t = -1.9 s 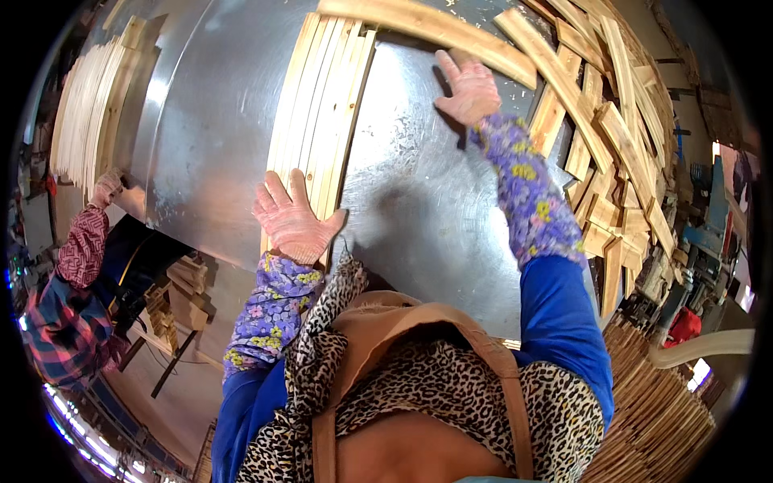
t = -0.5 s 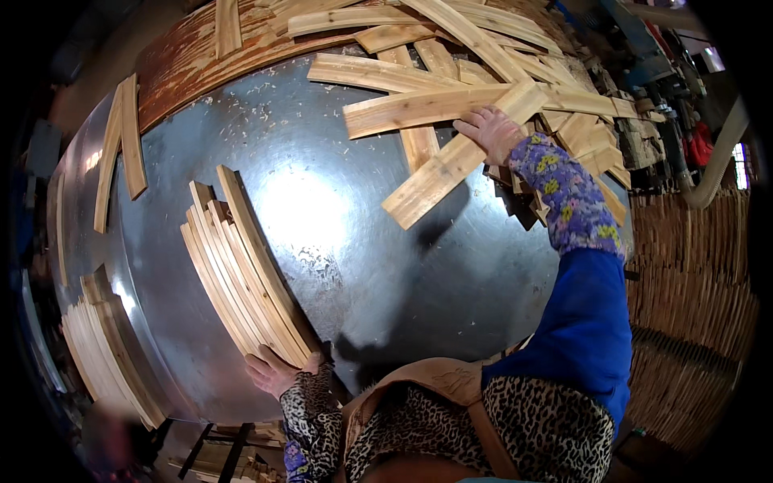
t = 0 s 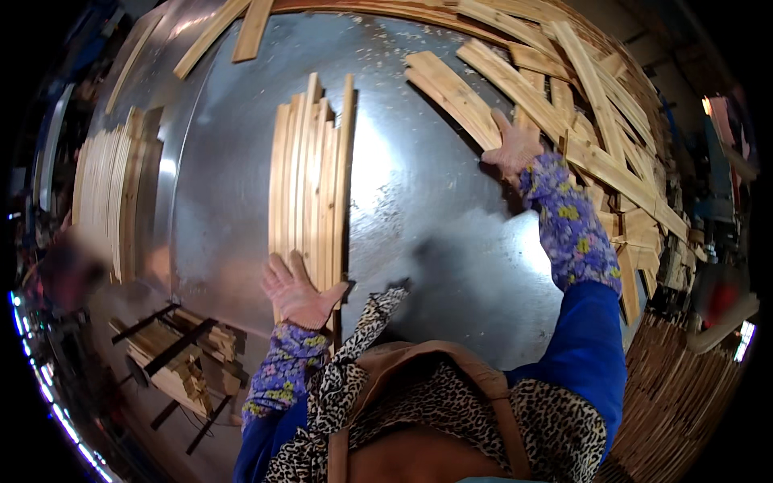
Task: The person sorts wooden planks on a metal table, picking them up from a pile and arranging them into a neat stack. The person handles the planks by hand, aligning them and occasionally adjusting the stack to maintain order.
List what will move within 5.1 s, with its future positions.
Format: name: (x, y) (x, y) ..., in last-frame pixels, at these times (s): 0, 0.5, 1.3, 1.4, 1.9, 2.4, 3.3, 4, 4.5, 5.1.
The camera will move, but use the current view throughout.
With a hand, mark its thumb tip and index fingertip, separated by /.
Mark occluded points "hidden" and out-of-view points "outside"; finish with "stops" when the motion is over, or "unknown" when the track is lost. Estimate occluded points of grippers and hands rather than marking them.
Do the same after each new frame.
stack of pale wooden planks: (309, 193) (309, 193) (309, 193) (309, 193) (309, 193) (309, 193) (309, 193) (309, 193) (309, 193) (339, 217)
pale wooden plank: (461, 103) (352, 213) (352, 213) (352, 213) hidden hidden hidden hidden hidden hidden
pale wooden plank: (441, 103) (344, 212) hidden hidden hidden hidden hidden hidden hidden hidden
pale wooden plank: (517, 89) (517, 89) (517, 89) (564, 158) (363, 205) (358, 204) hidden hidden hidden hidden
pale wooden plank: (507, 27) (507, 27) (507, 27) (507, 27) (507, 27) (507, 27) (382, 224) hidden hidden hidden
pale wooden plank: (610, 171) (610, 171) (610, 171) (610, 171) (610, 171) (566, 134) (392, 221) (382, 218) hidden hidden
pale wooden plank: (533, 119) (533, 119) (533, 119) (533, 119) (533, 119) (533, 119) (533, 119) (474, 193) (411, 219) (389, 221)
pale wooden plank: hidden hidden hidden hidden hidden hidden (581, 197) (581, 197) (556, 172) (482, 181)
left hand: (340, 285)/(289, 252) (335, 282)/(290, 252) (322, 283)/(283, 256) (321, 281)/(284, 254) (323, 280)/(284, 254) (320, 287)/(284, 260) (331, 272)/(297, 244) (323, 273)/(288, 248) (323, 274)/(289, 248) (279, 212)/(267, 197)
right hand: (493, 159)/(499, 112) (396, 223)/(399, 180) (394, 232)/(406, 193) (483, 186)/(480, 148) (353, 219)/(379, 208) (570, 161)/(579, 120) (377, 244)/(399, 234) (439, 145)/(449, 144) (449, 135)/(477, 122) (392, 185)/(400, 168)

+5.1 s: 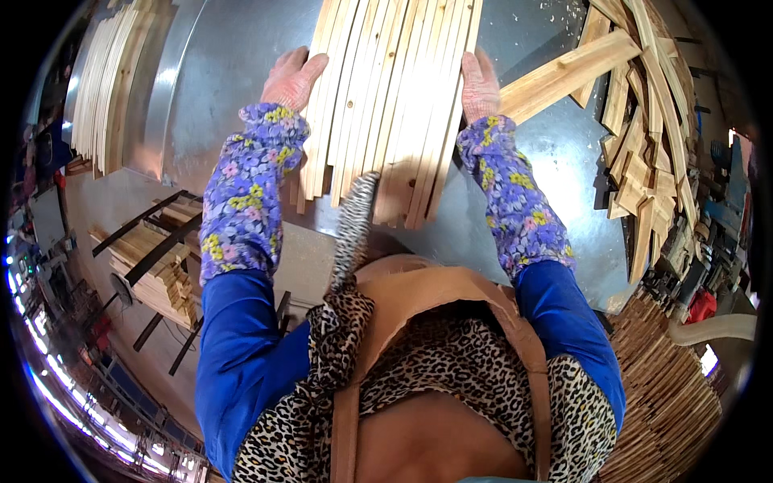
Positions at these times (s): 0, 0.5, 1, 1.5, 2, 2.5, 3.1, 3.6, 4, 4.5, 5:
stack of pale wooden planks: (389, 85) (404, 116) outside (379, 125) (286, 89) (250, 75) (241, 80) stops
pale wooden plank: hidden hidden hidden (542, 17) (542, 17) (542, 17) (533, 22) (427, 47) (422, 50) (179, 53) (210, 117)
pale wooden plank: hidden hidden hidden hidden hidden outside outside outside (447, 46) (372, 76) (300, 69)
left hand: (323, 63)/(304, 55) (331, 108)/(331, 68) outside (304, 196)/(303, 170) (201, 141)/(215, 133) (192, 122)/(179, 107) (443, 117)/(436, 105) (407, 77)/(424, 84) (425, 88)/(435, 98) (286, 100)/(286, 69) (213, 62)/(257, 41)
right hand: (464, 57)/(469, 48) (505, 100)/(456, 73) outside (450, 170)/(438, 157) (311, 127)/(325, 109) (355, 96)/(376, 80) (583, 89)/(585, 49) (580, 40)/(591, 16) (433, 74)/(427, 65) (364, 116)/(369, 106) (364, 161)/(369, 139)

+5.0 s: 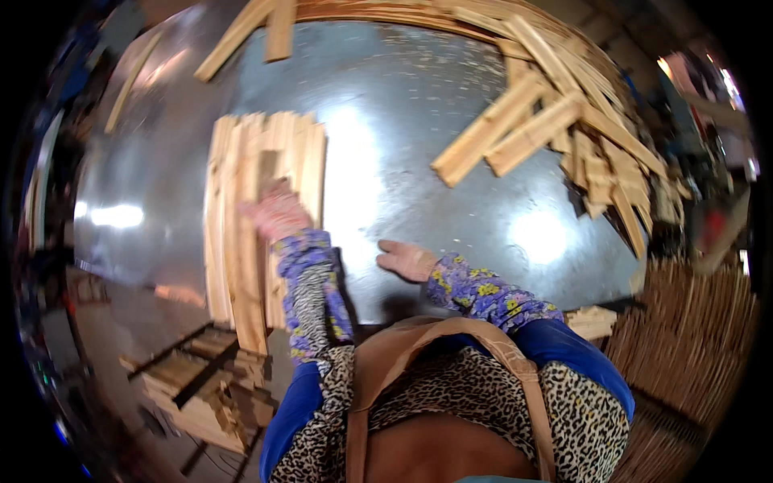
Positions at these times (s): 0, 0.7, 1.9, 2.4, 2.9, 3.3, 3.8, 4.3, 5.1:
pale wooden plank: (490, 127) (516, 142) (405, 166) (337, 203) hidden hidden hidden hidden hidden
pale wooden plank: (536, 133) (528, 151) (397, 194) (349, 201) hidden hidden hidden hidden hidden
pale wooden plank: hidden (558, 137) (388, 198) (334, 211) (318, 206) (318, 206) (318, 206) (318, 206) hidden
pale wooden plank: hidden hidden (561, 134) (561, 134) (545, 116) (557, 86) (542, 66) (490, 158) (360, 222)
pale wooden plank: hidden hidden hidden (554, 65) (554, 65) (554, 65) (546, 77) (506, 161) (375, 213)
left hand: (241, 199)/(270, 179) (491, 209)/(477, 185) (381, 269)/(374, 252) (356, 298)/(329, 268) (474, 197)/(450, 165) (490, 136)/(483, 106) (530, 117)/(514, 104) (472, 238)/(456, 210) (391, 291)/(380, 266)
right hand: (381, 264)/(379, 246) (489, 197)/(488, 185) (389, 200)/(382, 203) (347, 246)/(343, 232) (566, 130)/(576, 108) (577, 114)/(584, 91) (532, 96)/(547, 97) (487, 201)/(490, 189) (369, 245)/(366, 235)

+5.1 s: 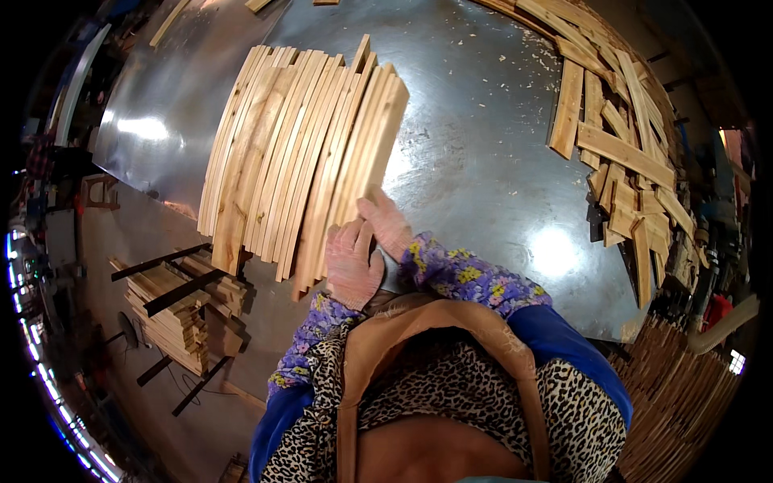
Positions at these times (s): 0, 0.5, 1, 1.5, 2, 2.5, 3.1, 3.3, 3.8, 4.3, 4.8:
pale wooden plank: (354, 169) (343, 150) hidden hidden hidden hidden hidden hidden hidden hidden hidden
pale wooden plank: (372, 163) (367, 148) hidden hidden hidden hidden hidden hidden hidden hidden hidden
pale wooden plank: (626, 155) (598, 121) (577, 132) (494, 147) (388, 152) (391, 147) hidden hidden hidden hidden hidden
pale wooden plank: (565, 109) (565, 109) (525, 57) (510, 127) (373, 150) hidden hidden hidden hidden hidden hidden
pale wooden plank: hidden hidden (613, 196) (613, 196) (613, 196) (599, 192) (468, 135) (470, 131) (470, 131) (470, 131) (450, 185)
pale wooden plank: hidden hidden hidden hidden hidden (668, 167) (668, 167) (601, 103) (523, 169) (487, 163) (382, 144)
pale wooden plank: hidden hidden hidden hidden hidden (641, 112) (641, 112) (637, 103) (562, 137) (498, 158) (395, 145)
left hand: (372, 248)/(366, 220) (375, 218)/(371, 184) (500, 89)/(494, 66) (448, 238)/(448, 228) (397, 231)/(395, 208) (451, 217)/(451, 192) (398, 208)/(383, 195) (365, 196)/(359, 177) (480, 213)/(476, 210) (479, 236)/(463, 223) (405, 249)/(382, 229)
right hand: (362, 197)/(364, 188) (574, 145)/(570, 149) (574, 141)/(570, 141) (486, 148)/(494, 156) (362, 184)/(359, 178) (571, 205)/(576, 213) (599, 148)/(622, 149) (606, 155)/(623, 151) (494, 234)/(493, 210) (476, 196)/(491, 174) (420, 208)/(430, 197)

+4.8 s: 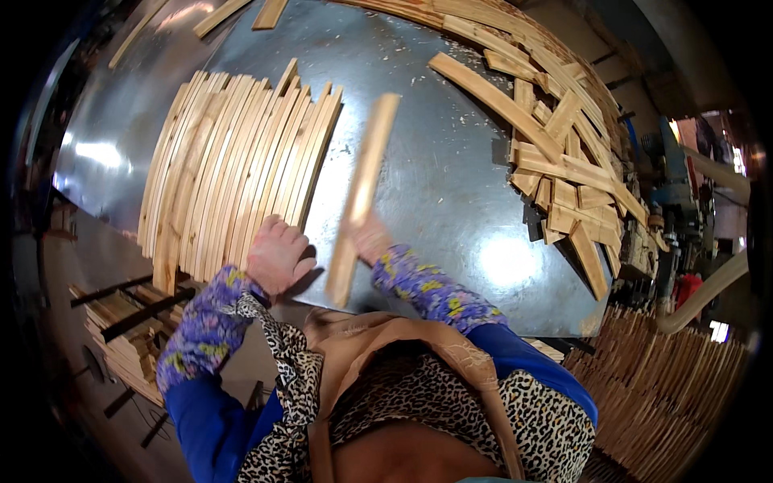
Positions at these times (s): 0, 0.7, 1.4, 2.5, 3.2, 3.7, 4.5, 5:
pale wooden plank: (362, 196) (318, 176) hidden hidden hidden hidden hidden hidden
pale wooden plank: (501, 103) (474, 87) (446, 150) (350, 130) hidden hidden hidden hidden
pale wooden plank: hidden hidden (470, 147) (376, 157) (394, 136) (419, 183) (337, 31) (371, 181)
pale wooden plank: hidden hidden hidden (422, 129) (336, 158) (333, 171) stops
wooden plank with broken end: hidden hidden hidden (516, 193) (516, 193) (516, 193) (433, 173) (429, 154)
left hand: (324, 262)/(304, 245) (404, 197)/(390, 186) (407, 172)/(402, 180) (325, 215)/(316, 192) (328, 228)/(325, 195) (387, 231)/(381, 231) (323, 78)/(318, 83) (345, 255)/(328, 241)
right hand: (342, 222)/(354, 211) (486, 141)/(497, 129) (453, 177)/(462, 180) (440, 164)/(444, 135) (410, 190)/(432, 167) (457, 213)/(482, 207) (424, 213)/(427, 202) (416, 181)/(422, 170)

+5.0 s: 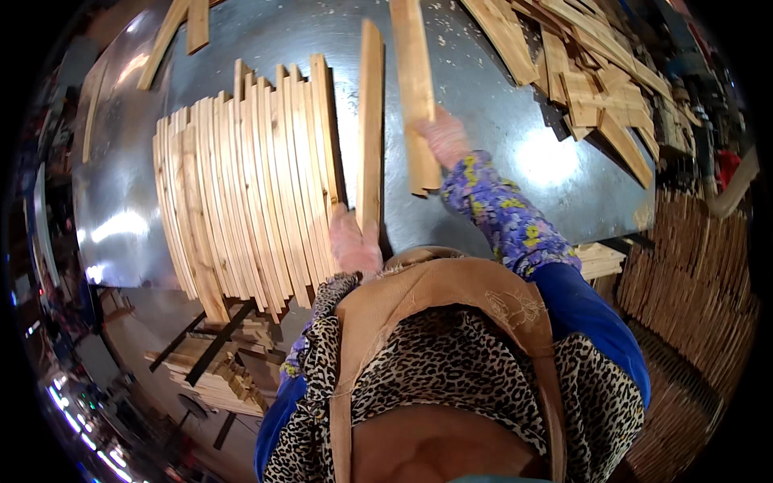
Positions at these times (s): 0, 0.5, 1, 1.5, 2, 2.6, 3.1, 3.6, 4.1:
pale wooden plank: (370, 139) (335, 142) hidden hidden hidden hidden hidden hidden hidden
wooden plank with broken end: (415, 91) (408, 136) (526, 120) (512, 261) hidden hidden hidden hidden hidden
pale wooden plank: (624, 147) (624, 147) (624, 147) (624, 147) (624, 147) (402, 67) (203, 113) (197, 112) hidden
pale wooden plank: hidden hidden hidden hidden hidden hidden hidden (245, 99) (201, 97)
left hand: (371, 221)/(350, 212) (397, 211)/(380, 172) (531, 84)/(528, 81) (420, 158)/(415, 153) (382, 179)/(384, 180) (412, 128)/(412, 120) (215, 171)/(202, 157) (206, 161)/(183, 152) (238, 111)/(220, 84)
right hand: (413, 122)/(417, 109) (418, 140)/(398, 142) (512, 155)/(515, 144) (504, 263)/(501, 273) (597, 202)/(615, 202) (421, 61)/(423, 66) (491, 77)/(487, 47) (270, 60)/(270, 59) outside

